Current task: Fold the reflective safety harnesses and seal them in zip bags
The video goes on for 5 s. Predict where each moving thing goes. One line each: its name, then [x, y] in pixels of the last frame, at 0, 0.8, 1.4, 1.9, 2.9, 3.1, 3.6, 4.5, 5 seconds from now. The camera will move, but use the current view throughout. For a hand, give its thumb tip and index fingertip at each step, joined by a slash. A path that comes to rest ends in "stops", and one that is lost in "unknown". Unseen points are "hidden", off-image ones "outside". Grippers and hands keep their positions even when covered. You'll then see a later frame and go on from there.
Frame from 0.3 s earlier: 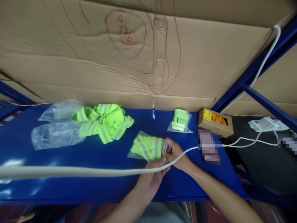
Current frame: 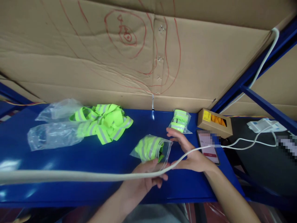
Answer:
neon green reflective harness: [150, 149] [153, 160] [149, 161] [151, 162] [151, 168] [151, 169] [151, 172] [151, 176] [152, 176]
clear zip bag: [151, 150] [152, 158] [148, 159] [150, 160] [149, 166] [149, 166] [150, 169] [149, 173] [150, 173]
left hand: [160, 159]/[167, 166] [152, 137]/[152, 140] [151, 139]/[151, 144] [153, 140]/[152, 143] [157, 148]/[154, 143] [157, 149]/[155, 143] [159, 152]/[156, 145] [160, 154]/[156, 142] [159, 150]/[158, 152]
right hand: [168, 168]/[166, 135] [170, 138]/[173, 143] [169, 143]/[171, 145] [167, 146]/[171, 146] [164, 149]/[167, 152] [162, 151]/[164, 152] [161, 152]/[163, 153] [159, 154]/[161, 155] [160, 153]/[161, 154]

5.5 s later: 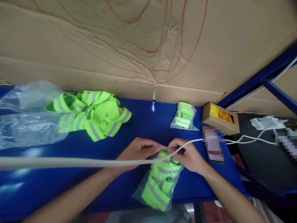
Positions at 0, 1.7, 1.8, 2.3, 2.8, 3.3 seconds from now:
neon green reflective harness: [161, 182] hidden [157, 157] [169, 111] stops
clear zip bag: [160, 180] hidden [157, 161] [169, 114] stops
neon green reflective harness: [106, 113] [106, 113] [106, 113] [106, 113] [100, 109] [155, 139]
right hand: [168, 152]/[168, 154] [187, 150]/[179, 173] [184, 137]/[178, 154] [187, 128]/[186, 124] [175, 138]/[174, 131] [169, 146]/[167, 134]

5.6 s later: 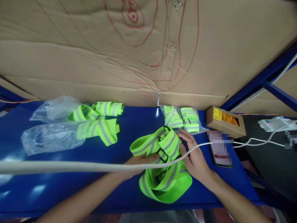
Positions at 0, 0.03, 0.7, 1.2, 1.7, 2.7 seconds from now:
neon green reflective harness: [162, 164] [163, 164] [151, 160] [150, 160] [150, 169] [137, 152]
left hand: [160, 153]/[162, 150] [160, 153]/[161, 150] [143, 144]/[150, 138] [139, 132]/[131, 119] [160, 159]/[164, 148] [88, 105]/[94, 102]
right hand: [182, 148]/[178, 135] [182, 147]/[178, 135] [187, 135]/[185, 131] [186, 137]/[177, 137] [175, 150]/[168, 155] [204, 128]/[192, 118]

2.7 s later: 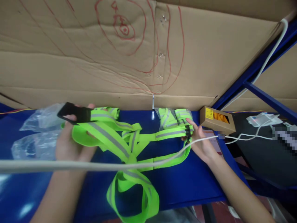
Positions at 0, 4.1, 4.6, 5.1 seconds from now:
neon green reflective harness: [132, 152] [142, 151] [149, 166] [147, 166]
right hand: [196, 127]/[185, 119] [221, 118]/[224, 118] [183, 132]/[175, 117] [173, 137]/[167, 125]

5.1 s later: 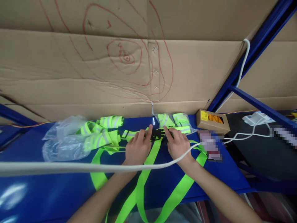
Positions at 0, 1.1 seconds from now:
neon green reflective harness: [148, 164] [143, 160]
left hand: [147, 139]/[151, 126] [136, 127]/[142, 116]

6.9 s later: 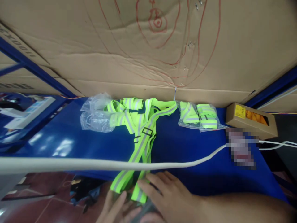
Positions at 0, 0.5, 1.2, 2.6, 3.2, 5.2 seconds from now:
neon green reflective harness: [144, 139] [155, 140] [158, 143] [167, 143] [169, 146] [176, 144]
right hand: [139, 222]/[138, 181] [183, 181]/[167, 173] [189, 189]/[173, 181] [209, 180]/[199, 168] [209, 181]/[200, 167] [221, 181]/[212, 172]

